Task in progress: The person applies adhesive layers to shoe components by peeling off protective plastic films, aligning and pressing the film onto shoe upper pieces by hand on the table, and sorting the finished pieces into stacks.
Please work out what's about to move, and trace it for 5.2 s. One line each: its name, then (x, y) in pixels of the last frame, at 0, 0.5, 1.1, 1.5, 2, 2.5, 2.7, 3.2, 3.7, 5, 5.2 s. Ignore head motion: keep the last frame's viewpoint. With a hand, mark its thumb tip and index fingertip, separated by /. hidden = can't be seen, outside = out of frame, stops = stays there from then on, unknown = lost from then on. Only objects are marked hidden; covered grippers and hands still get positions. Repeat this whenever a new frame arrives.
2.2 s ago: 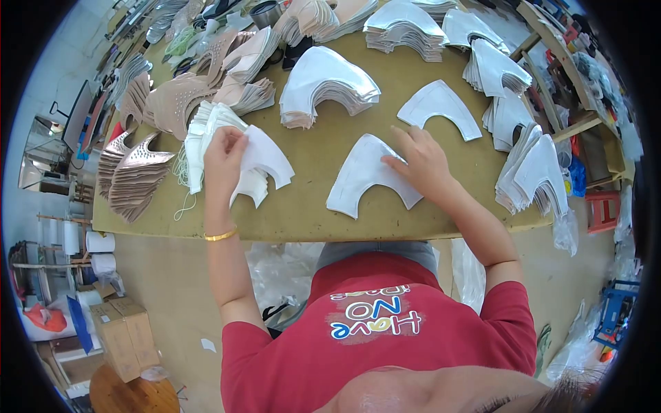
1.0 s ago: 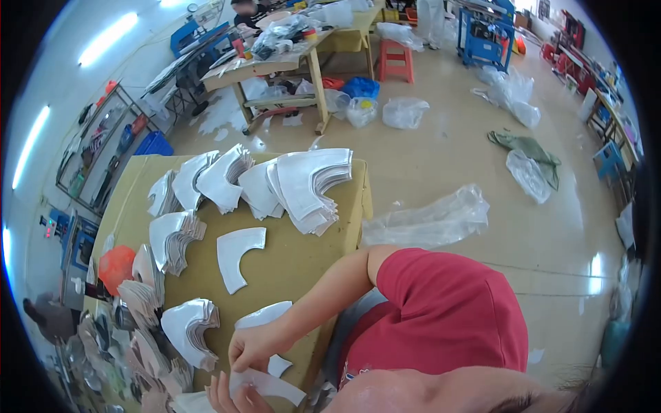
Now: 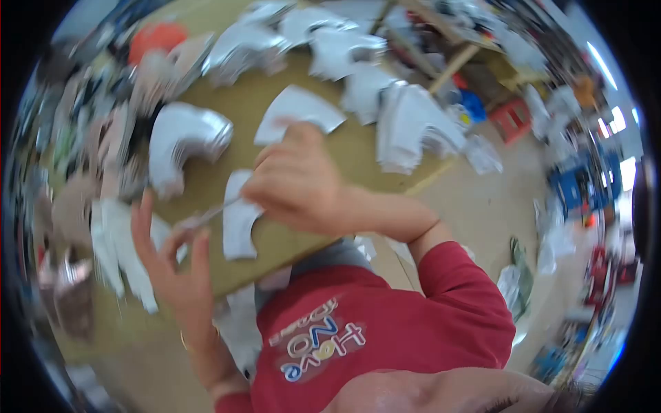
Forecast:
white arch-shaped shoe upper: (241, 201) (241, 201) (241, 201) (241, 201) (241, 201) (241, 201) (248, 198) (280, 106) (277, 114) stops
white arch-shaped shoe upper: (182, 127) (182, 127) (182, 127) (182, 127) (182, 127) (182, 127) (182, 127) (181, 124) (241, 172) (242, 198) (242, 198)
clear adhesive film: (212, 214) (238, 200) (248, 199) (249, 199) (249, 199) (248, 198) (247, 197) (280, 106) hidden hidden hidden
clear adhesive film: (155, 239) (155, 239) (155, 239) (155, 239) (155, 239) (155, 239) (155, 239) (155, 239) (155, 239) (230, 238) (211, 238)
white backing sheet: hidden hidden hidden hidden hidden hidden hidden hidden hidden (231, 262) (250, 248)
left hand: (193, 232)/(165, 207) (222, 233)/(217, 224) (231, 221)/(222, 209) (232, 222)/(223, 210) (232, 221)/(223, 212) (234, 223)/(220, 207) (232, 222)/(220, 202) (163, 145)/(147, 143) (199, 197)/(188, 185) (212, 243)/(208, 232) (177, 252)/(167, 251)
right hand: (256, 199)/(249, 195) (275, 192)/(260, 181) (274, 192)/(257, 173) (274, 191)/(257, 173) (275, 192)/(258, 173) (280, 198)/(257, 192) (277, 203)/(254, 183) (306, 121)/(294, 82) (249, 175)/(240, 124) (220, 212)/(220, 220) (217, 233)/(220, 240)

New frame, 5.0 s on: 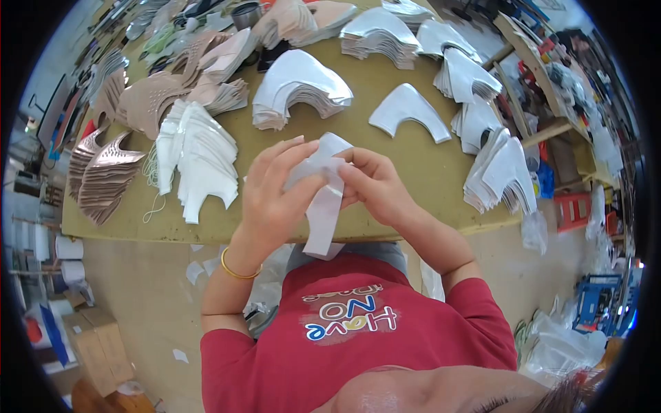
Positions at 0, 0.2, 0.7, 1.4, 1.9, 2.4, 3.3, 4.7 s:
white arch-shaped shoe upper: (299, 69) (299, 69) (299, 69) (299, 69) (299, 69) (299, 69) (299, 69) (323, 144)
clear adhesive film: (322, 191) (302, 182) (285, 147) (346, 168) (337, 163) (338, 162) (336, 162) hidden
white backing sheet: (323, 212) (337, 209) hidden hidden hidden hidden hidden hidden
left hand: (313, 186)/(319, 174) (286, 177)/(282, 171) (269, 151)/(267, 145) (315, 183)/(317, 169) (316, 173)/(312, 156) (316, 173)/(312, 157) (317, 176)/(319, 163) (263, 157)/(248, 141)
right hand: (337, 163)/(329, 170) (314, 181)/(311, 188) (321, 193)/(330, 169) (381, 177)/(374, 161) (360, 166)/(355, 135) (360, 165)/(355, 134) (362, 169)/(347, 153) (351, 169)/(353, 126)

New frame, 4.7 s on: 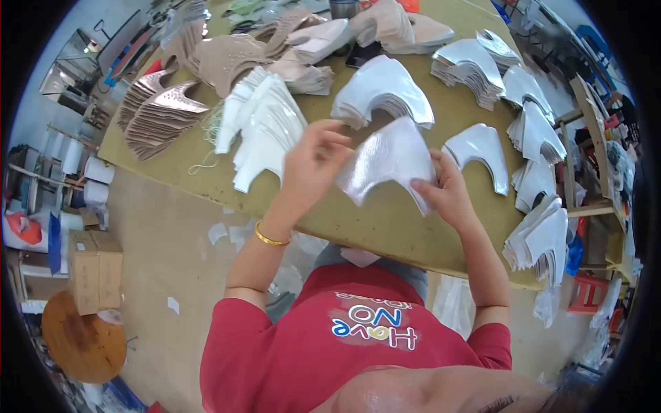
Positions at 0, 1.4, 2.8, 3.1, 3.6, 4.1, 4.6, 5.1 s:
white arch-shaped shoe upper: (393, 157) (385, 162) (385, 162) (385, 162) (402, 171) (418, 179) (407, 186) (411, 185)
clear adhesive film: hidden (381, 228) (412, 200) (426, 192) (466, 176) (418, 178) (433, 183) (465, 177)
left hand: (340, 154)/(330, 133) (401, 204)/(414, 185) (370, 195)/(373, 195) (409, 205)/(409, 170) (378, 200)/(381, 166) (383, 177)/(387, 163) (370, 205)/(378, 172) (392, 254)/(420, 225)
right hand: (416, 192)/(429, 151) (382, 186)/(378, 183) (416, 217)/(450, 192) (444, 204)/(451, 203) (483, 179)/(488, 180) (450, 186)/(453, 176) (456, 185)/(458, 182) (486, 185)/(494, 185)

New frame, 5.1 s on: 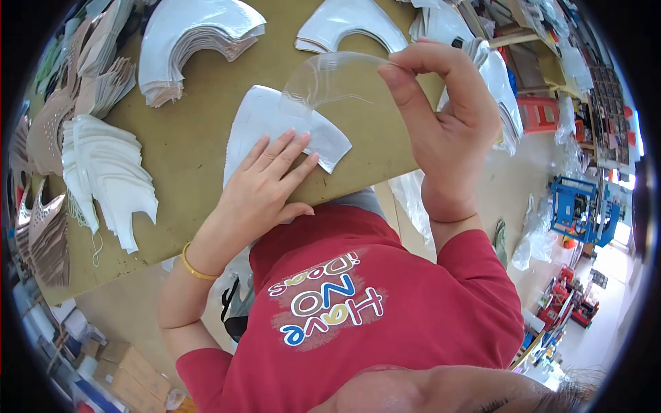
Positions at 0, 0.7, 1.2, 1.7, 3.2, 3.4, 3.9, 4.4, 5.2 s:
white arch-shaped shoe upper: (274, 119) (311, 136) (275, 178) (269, 162) (293, 148) (279, 144) stops
clear adhesive film: (333, 77) (432, 58) (473, 65) (475, 81) (463, 73) (453, 79) (291, 149) (275, 164) (276, 145)
left hand: (305, 208)/(316, 157) (307, 145)/(307, 130) (277, 131)/(274, 136) (283, 123)/(282, 115) (313, 216)/(336, 207) (286, 187)/(280, 144) (254, 170)/(235, 133) (240, 198)/(236, 185) (249, 173)/(236, 142)
right hand: (379, 71)/(394, 65) (470, 74)/(481, 70) (481, 75)/(495, 80) (485, 85)/(498, 89) (495, 94)/(503, 91) (484, 90)/(493, 86) (347, 132)/(350, 119) (327, 169)/(318, 145) (303, 140)/(281, 100)

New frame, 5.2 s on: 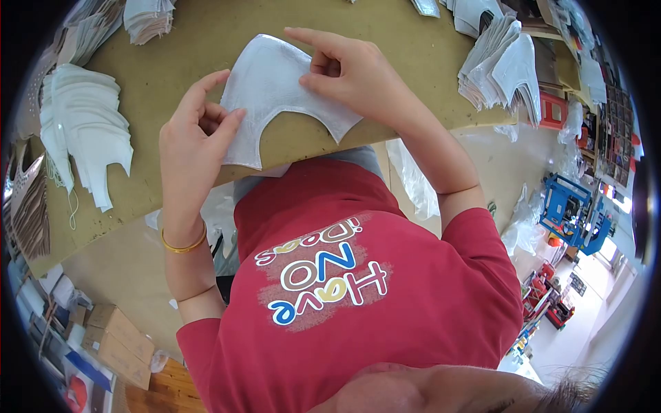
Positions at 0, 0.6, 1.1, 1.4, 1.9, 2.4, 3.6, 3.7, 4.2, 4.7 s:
white arch-shaped shoe upper: (276, 83) (276, 83) (276, 83) (276, 83) (274, 80) outside outside stops
white arch-shaped shoe upper: outside outside outside outside outside outside (245, 59) (259, 46) stops
clear adhesive film: (276, 83) (275, 82) (275, 79) (273, 81) (274, 79) outside hidden hidden hidden hidden
clear adhesive film: hidden hidden hidden hidden hidden hidden (116, 195) (204, 165) (252, 183) (60, 330)
white backing sheet: hidden hidden hidden hidden hidden hidden (116, 195) (204, 165) (252, 183) (232, 188)
left hand: (239, 114)/(227, 78) (240, 114)/(227, 78) (239, 115)/(235, 81) (244, 124)/(246, 96) (264, 79)/(245, 27) outside (76, 166)/(63, 163) (146, 139)/(126, 121) (233, 151)/(226, 97) unknown
right hand: (308, 80)/(288, 33) (309, 80)/(287, 35) (309, 80)/(287, 31) (310, 88)/(277, 57) (304, 100)/(286, 22) outside (256, 63)/(231, 28) (239, 96)/(209, 79) (272, 60)/(239, 72) (240, 204)/(234, 198)

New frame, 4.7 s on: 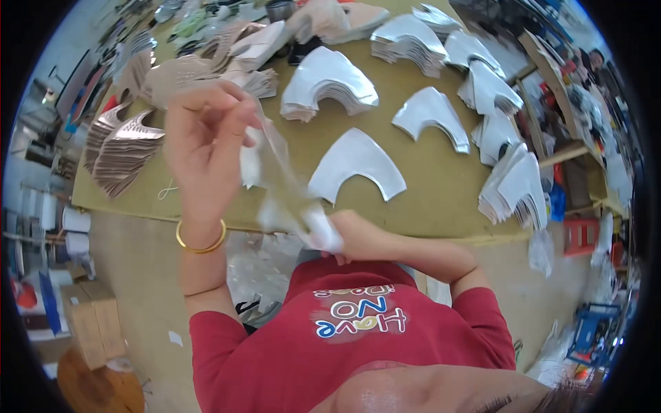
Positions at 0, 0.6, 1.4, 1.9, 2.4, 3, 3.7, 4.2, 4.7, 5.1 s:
white arch-shaped shoe upper: (356, 157) (356, 157) (356, 157) (356, 157) (356, 157) (356, 155) (428, 105) stops
white arch-shaped shoe upper: (326, 68) (326, 68) (326, 68) (326, 68) (326, 68) (326, 68) (336, 65) (363, 142) (358, 169) (352, 165)
clear adhesive film: (279, 165) (365, 163) (360, 156) (357, 155) (359, 155) (357, 154) (428, 105) hidden hidden hidden
left hand: (247, 111)/(232, 106) (330, 150)/(326, 127) (335, 162)/(332, 144) (336, 162)/(332, 144) (336, 163)/(332, 144) (334, 166)/(329, 143) (319, 72)/(309, 59) (230, 151)/(219, 141) (226, 156)/(208, 147) (197, 138)/(196, 133)
right hand: (320, 239)/(315, 238) (407, 163)/(403, 153) (380, 163)/(377, 134) (379, 165)/(375, 135) (379, 164)/(375, 135) (377, 176)/(369, 148) (438, 121)/(452, 92) (376, 156)/(372, 135) (373, 174)/(373, 134) (356, 165)/(358, 133)

